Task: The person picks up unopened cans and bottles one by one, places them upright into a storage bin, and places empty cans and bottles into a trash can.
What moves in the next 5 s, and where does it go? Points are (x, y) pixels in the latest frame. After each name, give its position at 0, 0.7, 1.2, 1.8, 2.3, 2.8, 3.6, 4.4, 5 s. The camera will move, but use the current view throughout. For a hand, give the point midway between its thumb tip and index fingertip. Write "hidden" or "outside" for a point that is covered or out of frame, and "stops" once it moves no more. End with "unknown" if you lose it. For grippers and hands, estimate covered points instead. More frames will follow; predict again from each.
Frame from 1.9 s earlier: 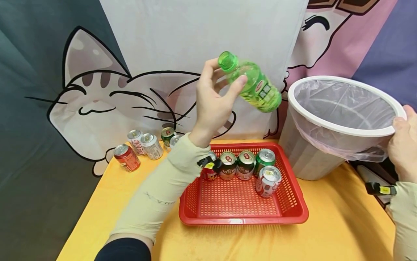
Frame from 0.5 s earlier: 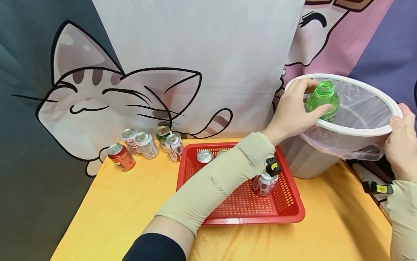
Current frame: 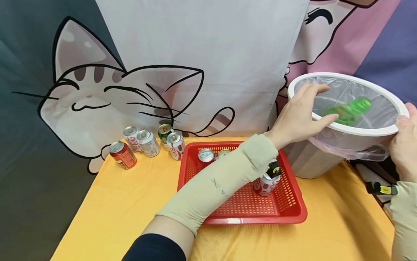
silver Diet Coke can: (176, 146) (176, 146) (176, 146) (176, 146) (176, 146) (174, 145) (174, 145) (165, 152) (202, 159)
left hand: (335, 100) (279, 109) (230, 117) (187, 133) (169, 141) (171, 141) (173, 143) (161, 148) (200, 153)

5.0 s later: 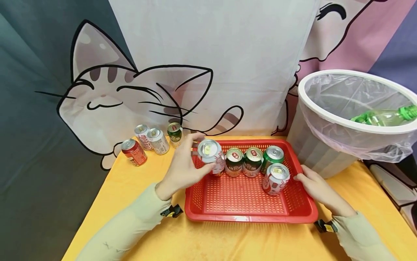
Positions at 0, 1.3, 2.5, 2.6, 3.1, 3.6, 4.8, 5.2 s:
silver Diet Coke can: (212, 156) (258, 178) (258, 181) (258, 181) (255, 180) stops
left hand: (209, 151) (260, 176) (260, 177) (260, 177) (258, 174) (243, 162) (139, 134) (128, 137)

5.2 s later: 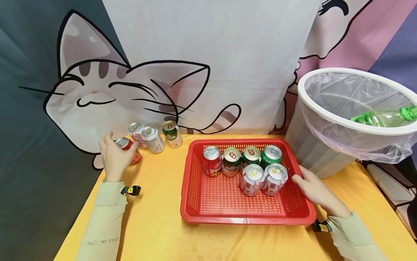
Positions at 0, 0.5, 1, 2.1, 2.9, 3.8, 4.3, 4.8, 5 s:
red cola can: (128, 151) (128, 151) (128, 150) (143, 158) (203, 171) (225, 190) (230, 183) stops
left hand: (121, 137) (122, 145) (122, 146) (139, 155) (203, 170) (227, 191) (232, 185) (234, 182) (233, 179)

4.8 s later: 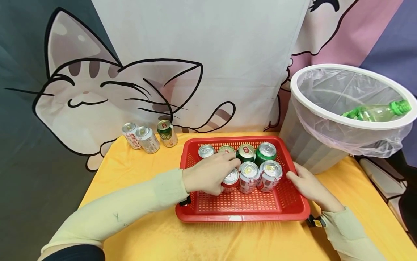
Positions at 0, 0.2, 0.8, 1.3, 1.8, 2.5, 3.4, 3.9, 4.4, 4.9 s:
left hand: (230, 180) (229, 178) (228, 175) (228, 175) (219, 162) (174, 130) (165, 126) (170, 128) (171, 135) (171, 137)

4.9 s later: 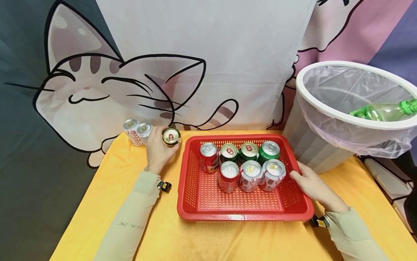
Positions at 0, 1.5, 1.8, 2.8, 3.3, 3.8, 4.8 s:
green and white can: (171, 138) (197, 167) (203, 173) (208, 178) stops
left hand: (173, 134) (198, 166) (204, 171) (211, 177) (210, 171) (211, 171) (167, 146)

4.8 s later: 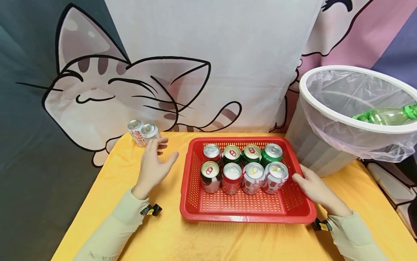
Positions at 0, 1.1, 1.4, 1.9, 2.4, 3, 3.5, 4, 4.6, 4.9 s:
silver Diet Coke can: (150, 134) (151, 136) (151, 136) (153, 137) (154, 141) (156, 142) (160, 151) (178, 175) (201, 195) (203, 196)
left hand: (171, 147) (149, 133) (148, 132) (151, 134) (153, 137) (154, 139) (158, 149) (176, 174) (202, 194) (204, 195)

